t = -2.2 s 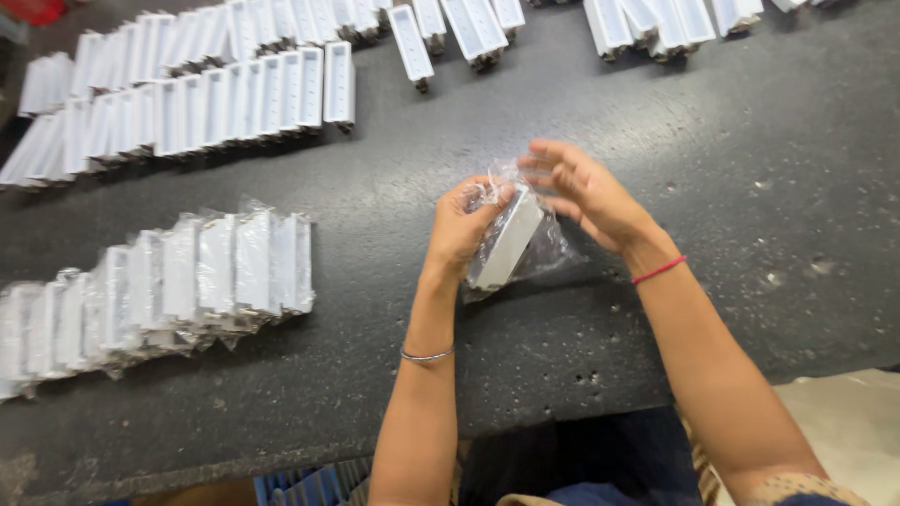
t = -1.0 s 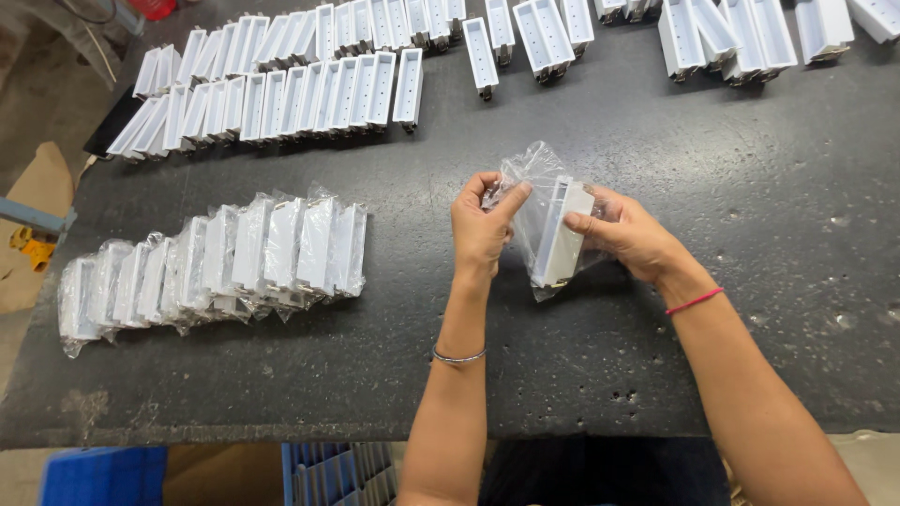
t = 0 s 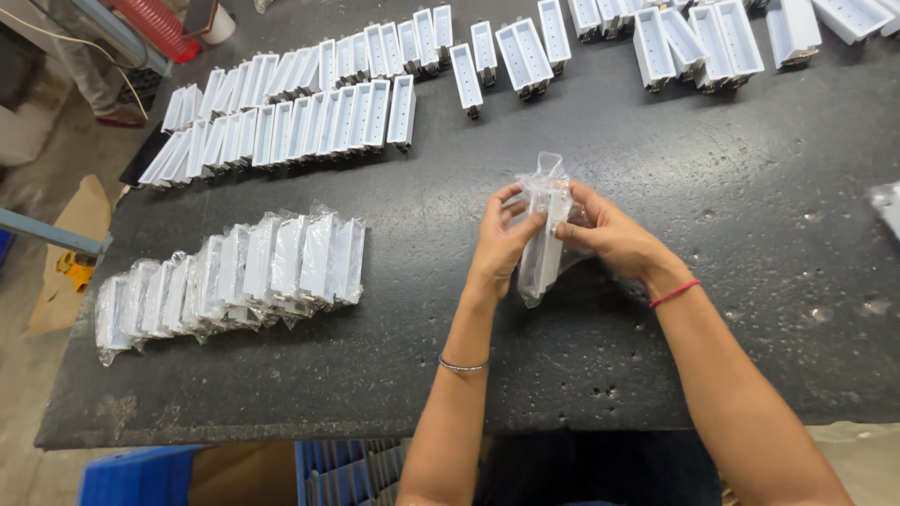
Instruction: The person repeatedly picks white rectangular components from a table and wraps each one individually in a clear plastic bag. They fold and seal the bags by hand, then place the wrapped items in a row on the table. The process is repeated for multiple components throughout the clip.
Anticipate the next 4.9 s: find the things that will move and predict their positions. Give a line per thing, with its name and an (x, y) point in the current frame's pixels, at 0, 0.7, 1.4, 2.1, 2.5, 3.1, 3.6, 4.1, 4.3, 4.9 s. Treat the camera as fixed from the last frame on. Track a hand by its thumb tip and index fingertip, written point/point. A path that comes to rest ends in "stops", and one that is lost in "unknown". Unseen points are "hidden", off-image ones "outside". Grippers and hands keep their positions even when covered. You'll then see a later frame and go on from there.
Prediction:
left hand: (541, 213)/(519, 185) (551, 234)/(535, 200) (546, 232)/(531, 201) (549, 239)/(543, 201) (549, 240)/(542, 198) (549, 237)/(560, 201) (552, 244)/(557, 205) (557, 241)/(559, 208) (549, 242)/(556, 211) (550, 248)/(555, 218)
right hand: (555, 228)/(545, 191) (562, 201)/(568, 184) (590, 191)/(576, 182) (568, 215)/(555, 198) (569, 210)/(554, 206) (563, 206)/(564, 199) (562, 210)/(565, 203) (575, 218)/(566, 207) (580, 205)/(565, 205) (569, 222)/(551, 209)

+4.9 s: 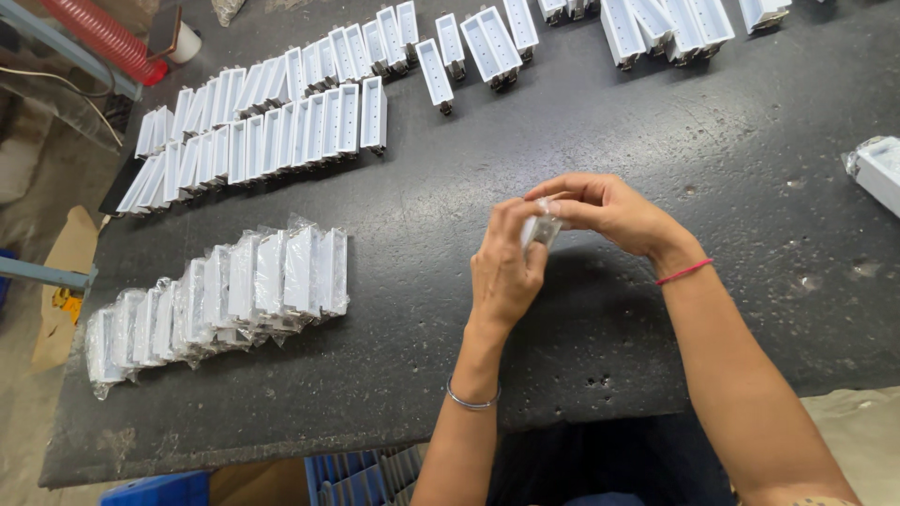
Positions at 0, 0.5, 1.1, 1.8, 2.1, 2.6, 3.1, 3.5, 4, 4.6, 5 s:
white rectangular component in clear bag: (537, 232) (535, 230) (555, 202) (130, 255) (163, 294) (174, 300) stops
white rectangular component wrapped in plastic: (877, 173) (877, 173) (877, 173) (877, 173) (877, 173) (877, 173) (877, 173) (877, 173) (835, 182) (230, 214) (171, 299)
left hand: (535, 239)/(536, 208) (534, 237)/(522, 195) (553, 214)/(546, 182) (156, 251)/(129, 220) (163, 279)/(160, 253) (80, 199)/outside (518, 197)/(497, 150) (538, 209)/(524, 179) (589, 204)/(550, 168) (243, 237)/(209, 224) (201, 289)/(148, 298)
right hand: (552, 211)/(533, 199) (550, 206)/(532, 191) (570, 170)/(569, 173) (558, 181)/(556, 184) (562, 179)/(560, 182) (556, 182)/(553, 184) (533, 195)/(530, 194) (580, 175)/(576, 157) (811, 203)/(850, 173) (552, 302)/(543, 288) (548, 307)/(540, 299)

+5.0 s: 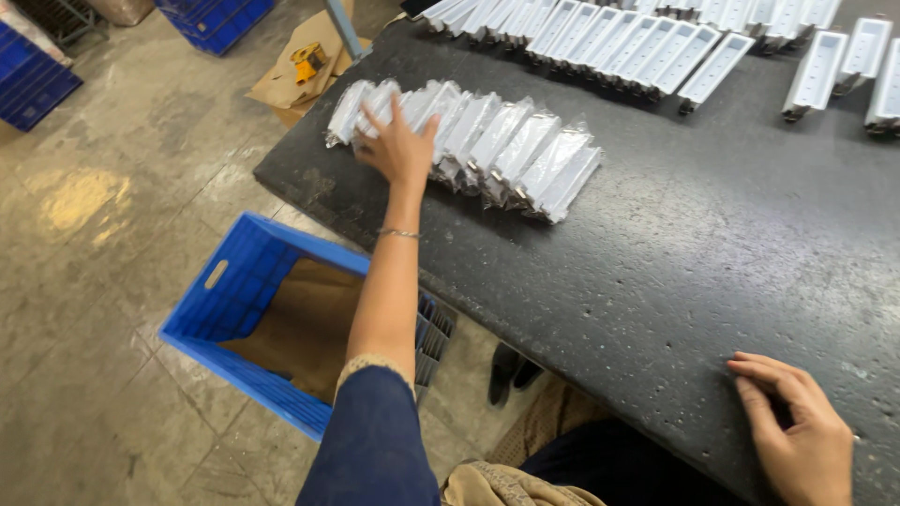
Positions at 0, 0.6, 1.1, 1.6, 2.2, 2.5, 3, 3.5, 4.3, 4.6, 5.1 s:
white rectangular component wrapped in plastic: (408, 112) hidden hidden hidden hidden hidden hidden hidden (439, 109) stops
clear plastic bag: hidden hidden hidden hidden hidden hidden hidden outside outside (887, 227) (840, 208)
left hand: (437, 121)/(397, 99) (459, 96)/(411, 69) (674, 278)/(687, 222) (685, 278)/(691, 222) outside outside/(896, 486) outside outside (872, 242)/(884, 226) (823, 216)/(836, 198) (783, 216)/(809, 199)
right hand: (743, 380)/(739, 366) (730, 389)/(728, 370) outside outside outside outside outside outside outside outside outside

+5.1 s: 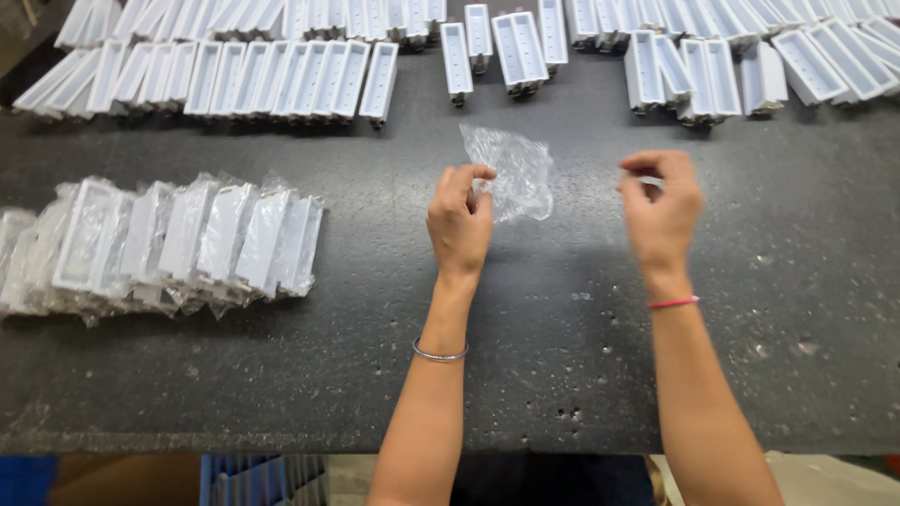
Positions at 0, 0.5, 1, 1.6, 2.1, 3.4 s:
clear plastic bag: (509, 173) (558, 173) (579, 205) (542, 206) (452, 208) (457, 188)
white rectangular component: (644, 69) (644, 69) (644, 69) (644, 69) (644, 69) (623, 174)
left hand: (480, 193)/(487, 174) (567, 226)/(582, 200) (585, 269)/(600, 262) (506, 192)/(475, 159) (385, 181)/(382, 181) (489, 205)/(489, 196)
right hand: (622, 174)/(622, 166) (542, 196)/(572, 152) (529, 185)/(574, 159) (496, 214)/(544, 151) (497, 272)/(514, 189) (651, 184)/(651, 194)

